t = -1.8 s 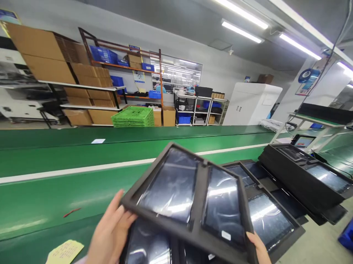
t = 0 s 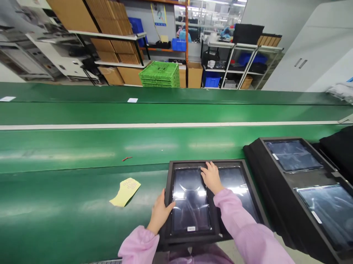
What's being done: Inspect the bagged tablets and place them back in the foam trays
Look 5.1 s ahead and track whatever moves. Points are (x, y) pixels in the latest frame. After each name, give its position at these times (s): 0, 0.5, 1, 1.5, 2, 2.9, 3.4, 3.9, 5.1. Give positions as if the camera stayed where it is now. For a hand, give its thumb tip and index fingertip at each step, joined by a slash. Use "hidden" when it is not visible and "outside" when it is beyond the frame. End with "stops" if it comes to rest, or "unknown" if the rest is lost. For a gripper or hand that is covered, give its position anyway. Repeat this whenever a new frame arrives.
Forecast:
clear plastic film: (190, 199) (185, 207) (182, 208) (188, 192) (192, 194) stops
clear plastic film: (237, 192) (237, 192) (237, 192) (237, 192) (237, 192) (237, 192) (226, 183) (234, 188) (236, 194)
left hand: (172, 200)/(164, 189) (172, 201)/(164, 187) (175, 194)/(169, 181) (176, 185)/(164, 175) (175, 183)/(164, 176) (233, 227)/(233, 215) (214, 195)/(212, 198) (225, 211)/(225, 207) (230, 189)/(224, 185)
right hand: (203, 173)/(200, 170) (187, 216)/(191, 221) (207, 227)/(196, 224) (200, 192)/(200, 195) (222, 198)/(215, 196) (255, 197)/(254, 188) (268, 203)/(265, 196) (249, 186)/(246, 181) (281, 224)/(274, 215)

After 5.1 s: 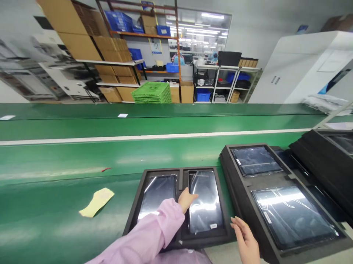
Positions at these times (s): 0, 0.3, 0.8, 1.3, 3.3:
bagged tablet: (158, 197) (158, 197) (153, 205) (146, 218) (137, 220)
bagged tablet: (204, 200) (199, 200) (160, 207) (148, 213) (144, 225)
clear plastic film: (204, 200) (199, 200) (161, 206) (150, 212) hidden
left hand: (197, 195)/(193, 191) (188, 192)/(189, 188) (146, 201)/(147, 192) (135, 195)/(136, 187) (117, 242)/(130, 218)
right hand: (235, 226)/(233, 219) (217, 214)/(217, 207) (171, 190)/(173, 194) (153, 202)/(157, 193) unknown

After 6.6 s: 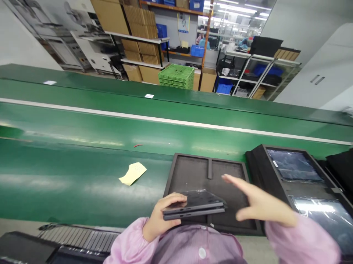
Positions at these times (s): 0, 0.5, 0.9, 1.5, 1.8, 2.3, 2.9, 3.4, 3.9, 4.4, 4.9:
bagged tablet: (194, 204) (193, 194) (200, 189) (191, 186) (190, 184) (190, 184) (190, 186) (190, 190) (191, 193) (206, 185) (208, 191)
bagged tablet: (194, 213) (207, 192) (205, 189) (194, 186) (193, 184) (193, 184) (193, 186) (193, 189) (195, 193) (215, 187) (217, 192)
left hand: (181, 222)/(185, 202) (176, 174)/(183, 178) (195, 170)/(195, 165) (192, 158)/(193, 152) (193, 156)/(194, 152) (192, 157)/(193, 152) (192, 160)/(192, 152) (192, 164)/(193, 152) (189, 178)/(190, 169) (204, 191)/(199, 166) (202, 198)/(198, 171)
right hand: (236, 216)/(226, 176) (204, 201)/(200, 183) (201, 194)/(205, 169) (194, 161)/(194, 155) (193, 161)/(193, 152) (193, 158)/(192, 154) (193, 162)/(193, 154) (193, 166)/(194, 154) (197, 178)/(197, 168) (212, 186)/(207, 170) (210, 193)/(210, 169)

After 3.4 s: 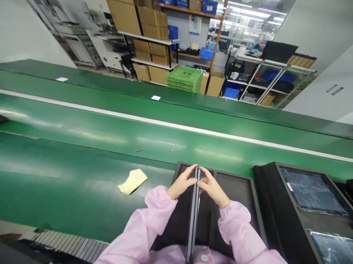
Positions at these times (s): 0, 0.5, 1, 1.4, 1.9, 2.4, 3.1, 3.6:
bagged tablet: (193, 213) (193, 216) (214, 221) (218, 235) (222, 259) outside outside (209, 232)
bagged tablet: (196, 213) (198, 216) (225, 226) (228, 238) (231, 259) outside outside (216, 229)
left hand: (196, 182)/(197, 166) (192, 200)/(194, 185) (213, 232)/(207, 197) (210, 244)/(206, 204) (215, 242)/(219, 210) (232, 204)/(240, 214) (211, 197)/(225, 219) (180, 158)/(196, 177)
right hand: (197, 184)/(198, 168) (201, 198)/(200, 184) (221, 223)/(215, 199) (221, 242)/(220, 203) (238, 230)/(225, 196) (258, 216)/(240, 180) (259, 221)/(243, 185) outside/(228, 249)

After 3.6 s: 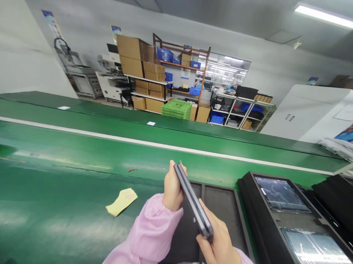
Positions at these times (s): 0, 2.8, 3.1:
bagged tablet: (196, 200) (204, 207) (206, 208)
left hand: (173, 157)/(184, 170) (176, 203)/(190, 209) (196, 224)/(195, 207)
right hand: (199, 237)/(202, 208) (221, 204)/(221, 203) (228, 198)/(226, 202)

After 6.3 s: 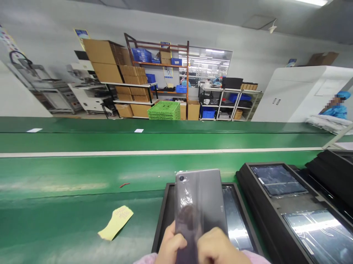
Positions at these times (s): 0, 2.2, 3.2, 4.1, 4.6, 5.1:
black foam tray: (168, 213) (232, 182) (294, 198) stops
bagged tablet: (201, 213) (198, 158) (281, 175) stops
bagged tablet: (236, 220) (272, 198) (312, 224) stops
clear plastic film: hidden (185, 225) (185, 225) (168, 207) (181, 221) (164, 260)
left hand: (184, 243)/(187, 231) (167, 183)/(160, 165) outside/(162, 255) (147, 231)/(145, 236) outside outside

